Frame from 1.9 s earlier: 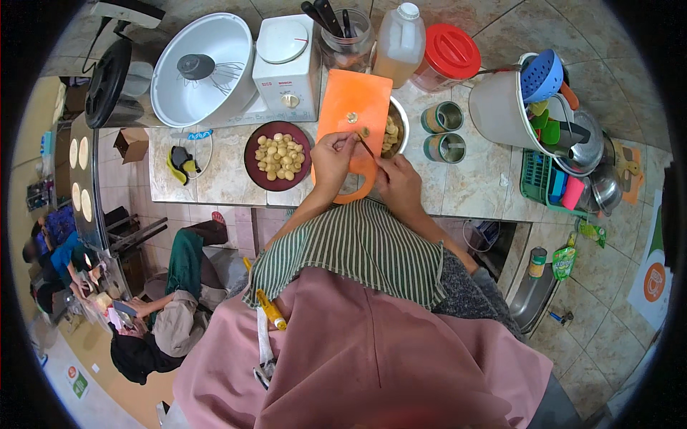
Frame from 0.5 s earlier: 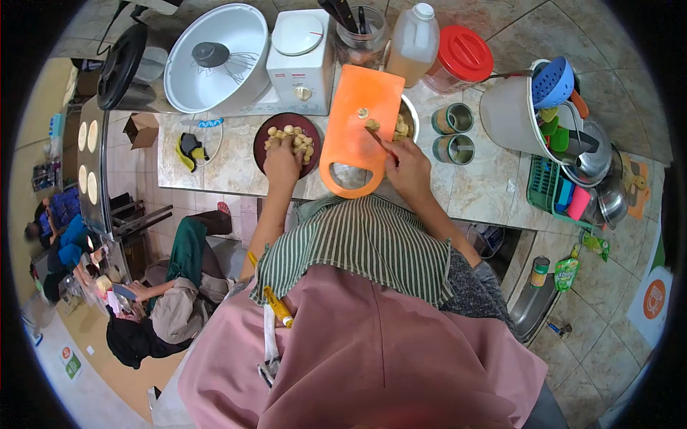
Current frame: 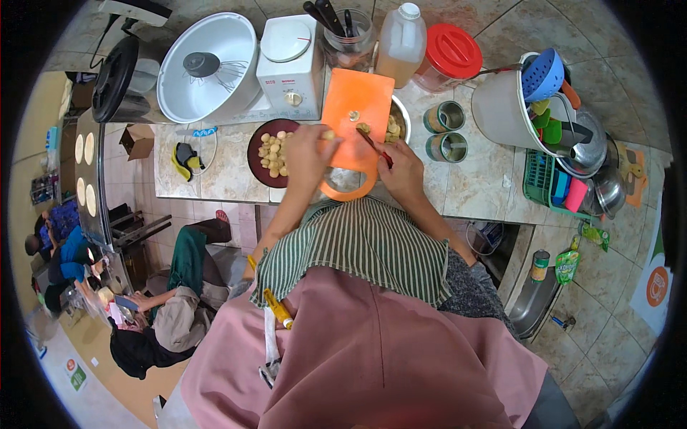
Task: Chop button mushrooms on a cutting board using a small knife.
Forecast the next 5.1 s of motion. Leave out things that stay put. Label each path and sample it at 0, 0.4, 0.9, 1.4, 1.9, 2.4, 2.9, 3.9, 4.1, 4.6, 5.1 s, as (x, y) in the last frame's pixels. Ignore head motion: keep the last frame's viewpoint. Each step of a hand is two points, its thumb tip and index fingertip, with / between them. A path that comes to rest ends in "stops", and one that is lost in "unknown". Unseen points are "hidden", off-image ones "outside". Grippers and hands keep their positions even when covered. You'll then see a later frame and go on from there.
small red-handled knife: (375, 147) (372, 145) (368, 145) (369, 147) (374, 151) (364, 143) (370, 158) (369, 148) (369, 151) (361, 153) (358, 152)
button mushroom: (327, 135) (356, 138) (357, 140) (356, 140) (355, 140) (355, 138) (358, 130) hidden hidden hidden hidden
left hand: (335, 139)/(324, 129) (357, 144)/(353, 134) (358, 140)/(354, 140) (356, 140)/(355, 139) (353, 142)/(353, 140) (354, 142)/(354, 139) (324, 135)/(323, 123) (352, 145)/(344, 140) (352, 149)/(348, 146) stops
right hand: (382, 158)/(379, 143) (382, 160)/(378, 146) (378, 162)/(373, 146) (381, 167)/(376, 151) (389, 172)/(383, 157) (379, 162)/(371, 147) (382, 168)/(376, 154) (379, 160)/(374, 145) (378, 162)/(374, 147) (369, 163)/(364, 150) (370, 167)/(363, 150)

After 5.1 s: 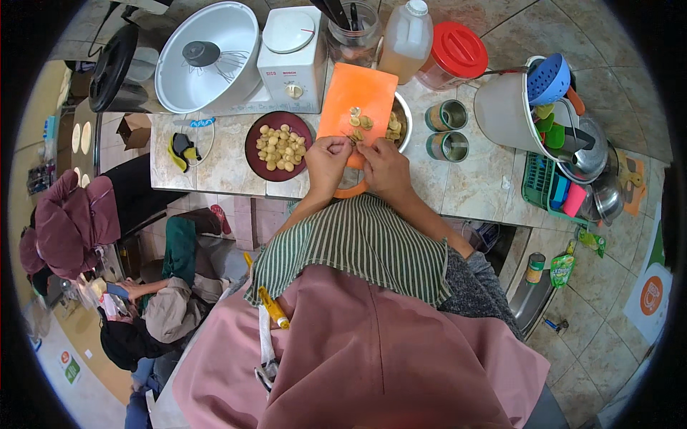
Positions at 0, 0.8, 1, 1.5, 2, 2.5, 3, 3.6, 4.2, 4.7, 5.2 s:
small red-handled knife: (357, 147) (379, 166) (353, 153) (368, 148) (369, 146) (368, 146) (361, 149) (357, 146) (360, 150) (357, 148) (366, 149)
button mushroom: hidden hidden hidden hidden (288, 138) (349, 140) (351, 139) (352, 140) (353, 140) (352, 139) hidden
left hand: (348, 143)/(346, 142) (320, 134)/(319, 131) (275, 127)/(265, 125) (290, 126)/(278, 123) (288, 134)/(281, 131) (348, 142)/(345, 137) (350, 144)/(347, 140) (349, 145)/(347, 141) (349, 147)/(346, 143) (290, 137)/(282, 131) (292, 124)/(283, 120)
right hand: (369, 163)/(362, 146) (387, 176)/(381, 164) (369, 165)/(362, 152) (378, 161)/(373, 147) (378, 161)/(372, 145) (377, 160)/(373, 144) (371, 163)/(366, 148) (369, 161)/(363, 148) (374, 168)/(367, 154) (371, 162)/(363, 149) (378, 162)/(372, 147)

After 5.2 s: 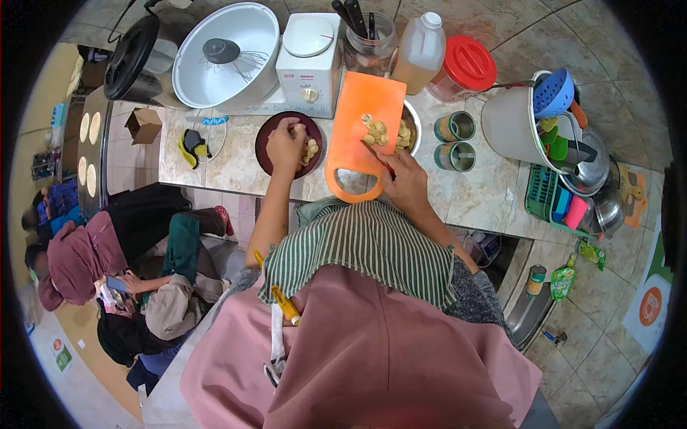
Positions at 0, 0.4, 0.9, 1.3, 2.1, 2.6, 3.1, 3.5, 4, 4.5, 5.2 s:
small red-handled knife: (377, 156) (378, 153) (372, 154) (372, 150) (381, 162) (364, 148) (368, 151) (377, 167) (364, 150) (397, 167) (426, 169)
button mushroom: (297, 128) (361, 144) (359, 149) (362, 144) (361, 145) (360, 146) (360, 146) (358, 146) (358, 145) (364, 141) hidden
left hand: (304, 128)/(296, 123) (362, 149)/(360, 143) (364, 156)/(357, 145) (359, 146)/(356, 143) (359, 145)/(357, 145) (358, 146)/(356, 145) (356, 147)/(353, 145) (354, 147)/(353, 146) (352, 148)/(350, 146) (378, 152)/(356, 128) (383, 152)/(364, 111)
right hand: (388, 169)/(383, 154) (385, 167)/(381, 149) (383, 167)/(379, 153) (384, 168)/(379, 152) (389, 179)/(385, 162) (377, 168)/(371, 152) (380, 171)/(374, 155) (387, 180)/(382, 165) (377, 170)/(370, 154) (404, 181)/(400, 166) (427, 183)/(429, 166)

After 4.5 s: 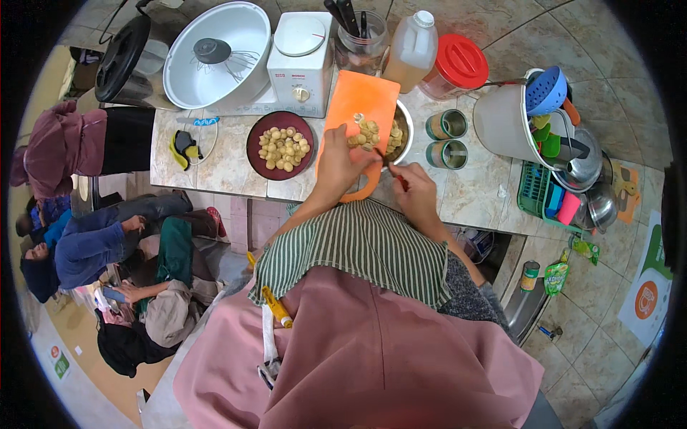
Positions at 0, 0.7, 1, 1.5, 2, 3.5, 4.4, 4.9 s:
small red-handled knife: (390, 166) (418, 167) (417, 169) (416, 171) (410, 169) (372, 143) (375, 150) (369, 139)
pile of mushroom slices: (366, 135) (375, 126) (382, 120) (392, 128) hidden hidden hidden hidden
left hand: (370, 151)/(347, 127) (375, 150)/(355, 109) (382, 155)/(375, 125) (383, 137)/(378, 113) (291, 129)/(285, 126) (364, 138)/(360, 138) stops
right hand: (396, 179)/(392, 164) (419, 181)/(421, 164) (418, 183)/(420, 166) (418, 185)/(419, 168) (413, 181)/(413, 165) (380, 161)/(377, 146) (381, 168)/(378, 153) (378, 160)/(374, 145)

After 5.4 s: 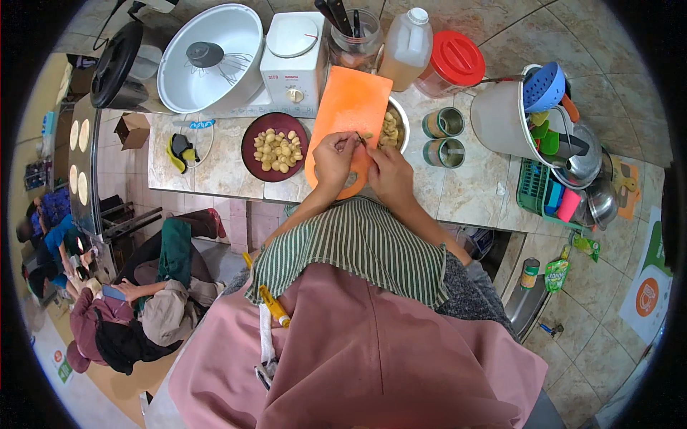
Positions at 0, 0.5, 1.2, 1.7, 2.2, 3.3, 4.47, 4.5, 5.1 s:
small red-handled knife: (365, 145) (366, 146) (385, 168) (382, 147) (377, 144) (364, 135) (365, 137) (363, 135) (351, 141)
button mushroom: (360, 139) (358, 139) (363, 136) (378, 130) hidden hidden hidden hidden hidden
button mushroom: hidden hidden hidden hidden (346, 134) (350, 128) (346, 131) (346, 130) (361, 124)
left hand: (355, 137)/(353, 137) (352, 137)/(352, 136) (308, 126)/(309, 124) (293, 133)/(282, 128) (344, 129)/(345, 124) (354, 131)/(351, 129) (353, 132)/(350, 128) (353, 132)/(350, 128) (274, 136)/(268, 131)
right hand: (374, 165)/(370, 150) (377, 164)/(373, 148) (389, 180)/(385, 164) (386, 159)/(385, 144) (381, 157)/(381, 142) (375, 154)/(370, 138) (377, 152)/(371, 140) (375, 150)/(370, 138) (364, 155)/(359, 141)

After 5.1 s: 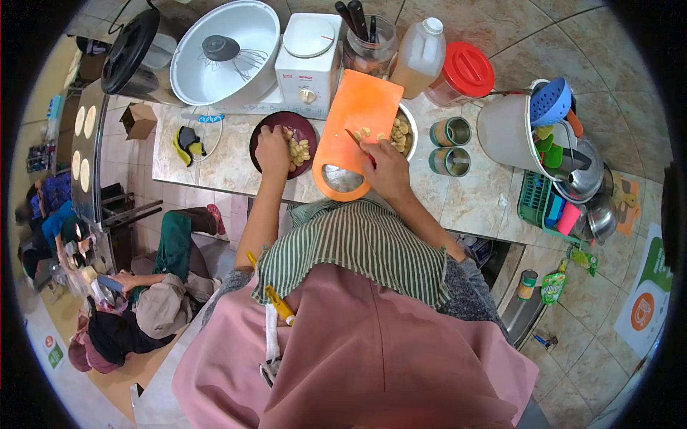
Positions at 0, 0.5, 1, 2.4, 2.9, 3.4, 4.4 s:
small red-handled knife: (360, 145) (388, 153) (382, 149) (378, 158) (372, 158) (381, 154) (382, 163)
button mushroom: (288, 134) (342, 133) (368, 147) (366, 147) (374, 139) stops
left hand: (283, 135)/(277, 130) (343, 135)/(338, 128) (369, 148)/(367, 145) (364, 149)/(360, 145) (296, 130)/(286, 126) (359, 146)/(355, 140) (360, 146)/(358, 144)
right hand: (372, 159)/(368, 145) (390, 166)/(390, 151) (390, 169)/(388, 153) (388, 177)/(383, 163) (382, 171)/(379, 157) (385, 168)/(384, 154) (390, 181)/(387, 166)

